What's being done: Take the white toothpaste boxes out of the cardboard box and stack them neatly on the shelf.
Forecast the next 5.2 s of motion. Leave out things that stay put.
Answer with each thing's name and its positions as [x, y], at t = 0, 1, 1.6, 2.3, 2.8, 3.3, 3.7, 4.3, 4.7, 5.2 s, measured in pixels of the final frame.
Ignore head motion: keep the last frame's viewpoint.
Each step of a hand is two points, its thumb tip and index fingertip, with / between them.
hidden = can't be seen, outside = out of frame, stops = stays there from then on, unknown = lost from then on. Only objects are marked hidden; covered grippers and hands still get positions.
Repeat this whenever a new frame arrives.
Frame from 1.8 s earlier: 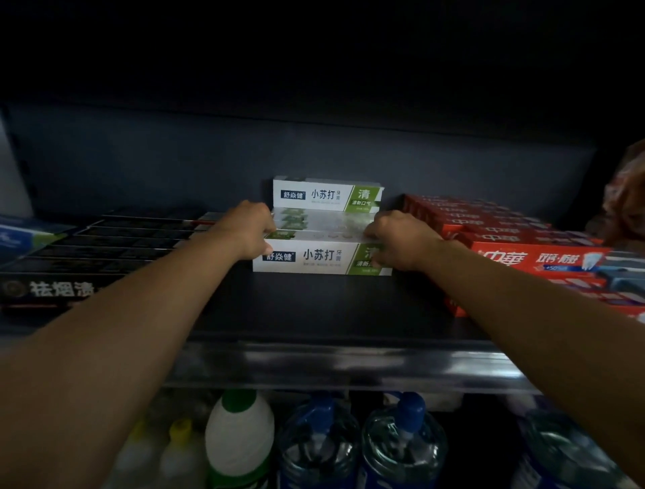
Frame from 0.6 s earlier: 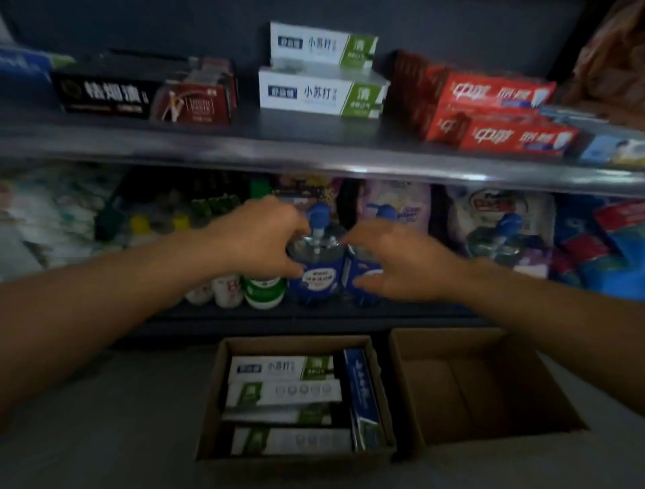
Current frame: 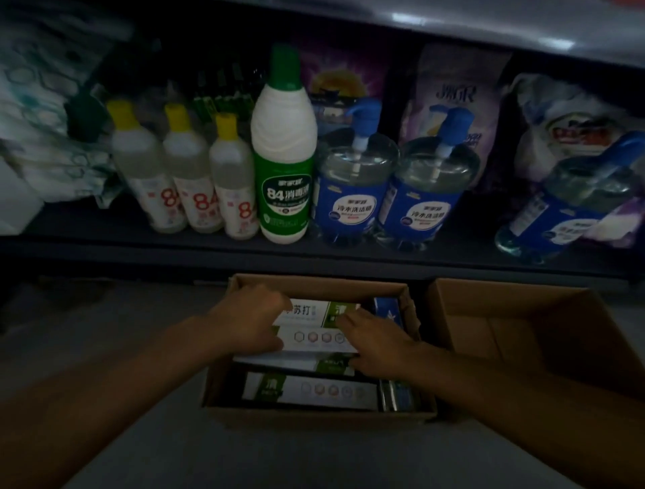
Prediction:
white and green toothpaste box: [302, 340] [363, 232] outside outside outside outside outside stops
left hand: [281, 345]/[292, 322] [301, 213]/[312, 158] outside outside outside outside outside [289, 313]/[285, 306] [278, 326]/[290, 306] [270, 317]/[278, 301]
right hand: [350, 356]/[338, 322] [440, 254]/[425, 220] outside outside outside outside outside [349, 330]/[334, 295] [339, 336]/[332, 299] [339, 328]/[333, 304]

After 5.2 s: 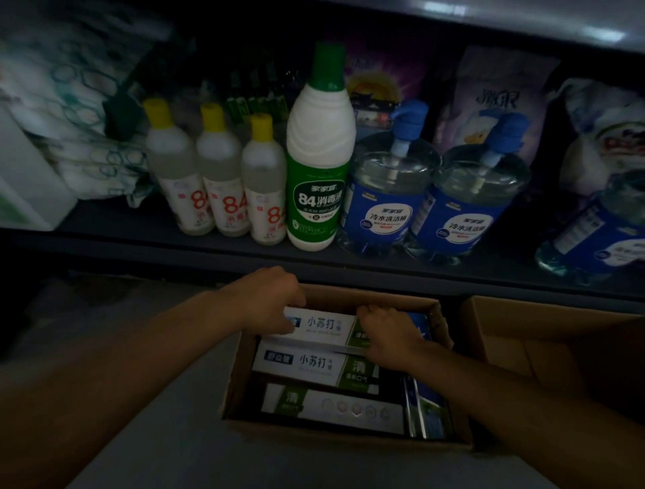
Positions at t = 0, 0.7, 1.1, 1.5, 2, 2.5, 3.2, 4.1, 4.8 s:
white and green toothpaste box: [322, 327] [472, 81] outside outside outside outside stops
white and green toothpaste box: [333, 408] [333, 408] [333, 408] [333, 408] [333, 408] [333, 408] [333, 408] [333, 408] [321, 392]
left hand: [295, 328]/[303, 311] outside unknown
right hand: [363, 342]/[359, 316] [596, 126]/[588, 32] outside outside outside outside outside [374, 405]/[350, 364] [368, 414]/[361, 391]

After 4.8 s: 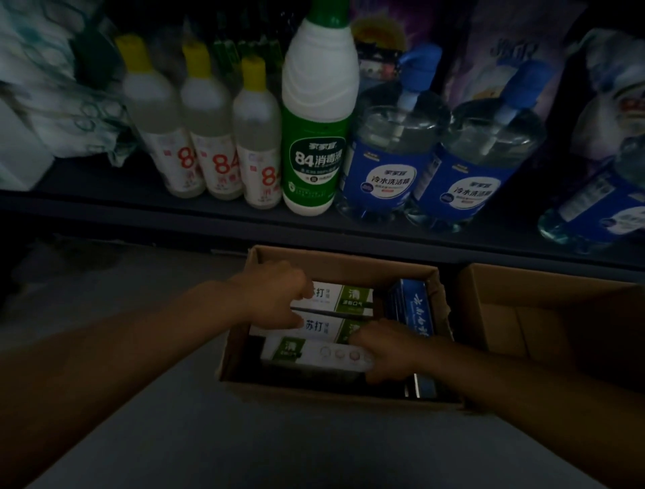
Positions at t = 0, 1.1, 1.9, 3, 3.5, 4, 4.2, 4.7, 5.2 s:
white and green toothpaste box: [317, 355] hidden outside outside outside outside stops

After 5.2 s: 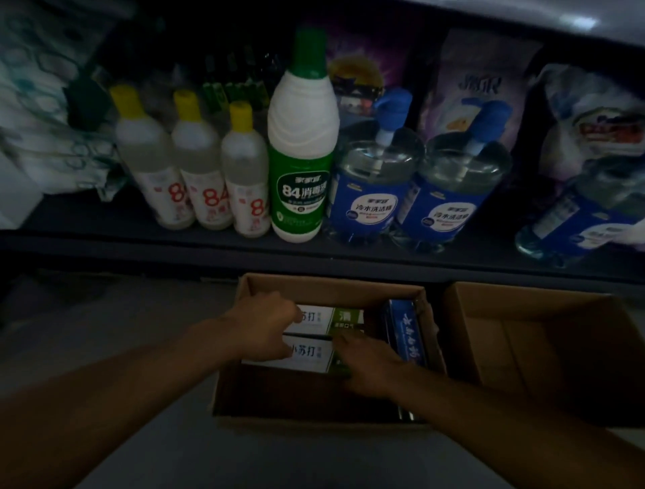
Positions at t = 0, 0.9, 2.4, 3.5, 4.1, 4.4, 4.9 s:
white and green toothpaste box: [300, 355] [313, 339] outside outside outside stops
left hand: [294, 351]/[302, 322] [285, 322]/[287, 304] outside outside outside [396, 125]/[386, 78] [295, 323]/[296, 296]
right hand: [341, 377]/[331, 333] [371, 350]/[356, 310] outside outside outside [477, 100]/[454, 24] [350, 311]/[336, 279]

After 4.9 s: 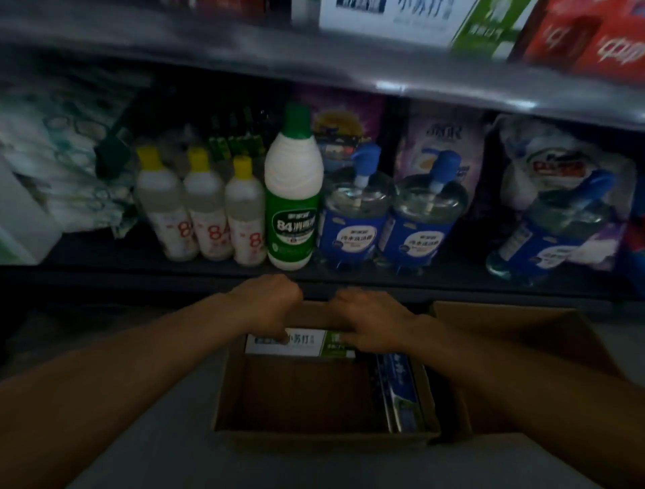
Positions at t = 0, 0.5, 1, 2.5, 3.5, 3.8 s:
white and green toothpaste box: [300, 343] [301, 343] [299, 348] outside outside outside
left hand: [289, 341]/[290, 317] [282, 356]/[287, 333] [280, 353]/[282, 333] outside outside outside
right hand: [338, 330]/[325, 301] [337, 356]/[327, 325] [328, 367]/[325, 338] [554, 42]/outside outside outside

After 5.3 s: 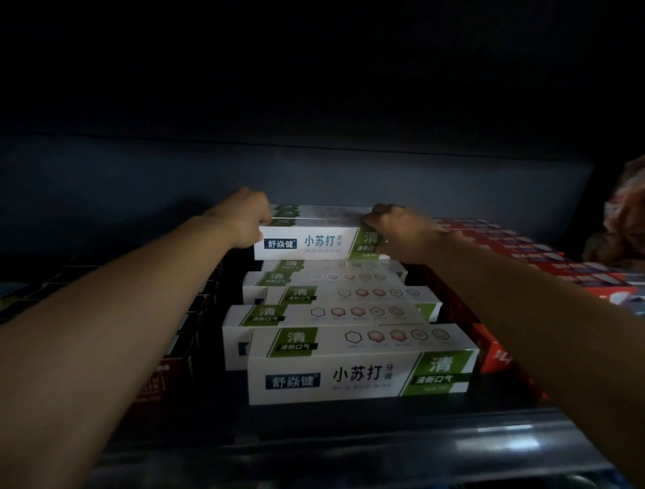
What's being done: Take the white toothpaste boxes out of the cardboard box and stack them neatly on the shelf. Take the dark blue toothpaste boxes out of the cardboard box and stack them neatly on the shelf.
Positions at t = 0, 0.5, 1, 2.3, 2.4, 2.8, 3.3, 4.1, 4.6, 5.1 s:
left hand: [256, 234]/[254, 237] [260, 238]/[263, 235] [297, 247]/[296, 240] outside outside outside outside outside outside outside
right hand: [373, 245]/[363, 226] [375, 244]/[364, 224] [380, 248]/[364, 222] outside outside outside outside outside outside outside

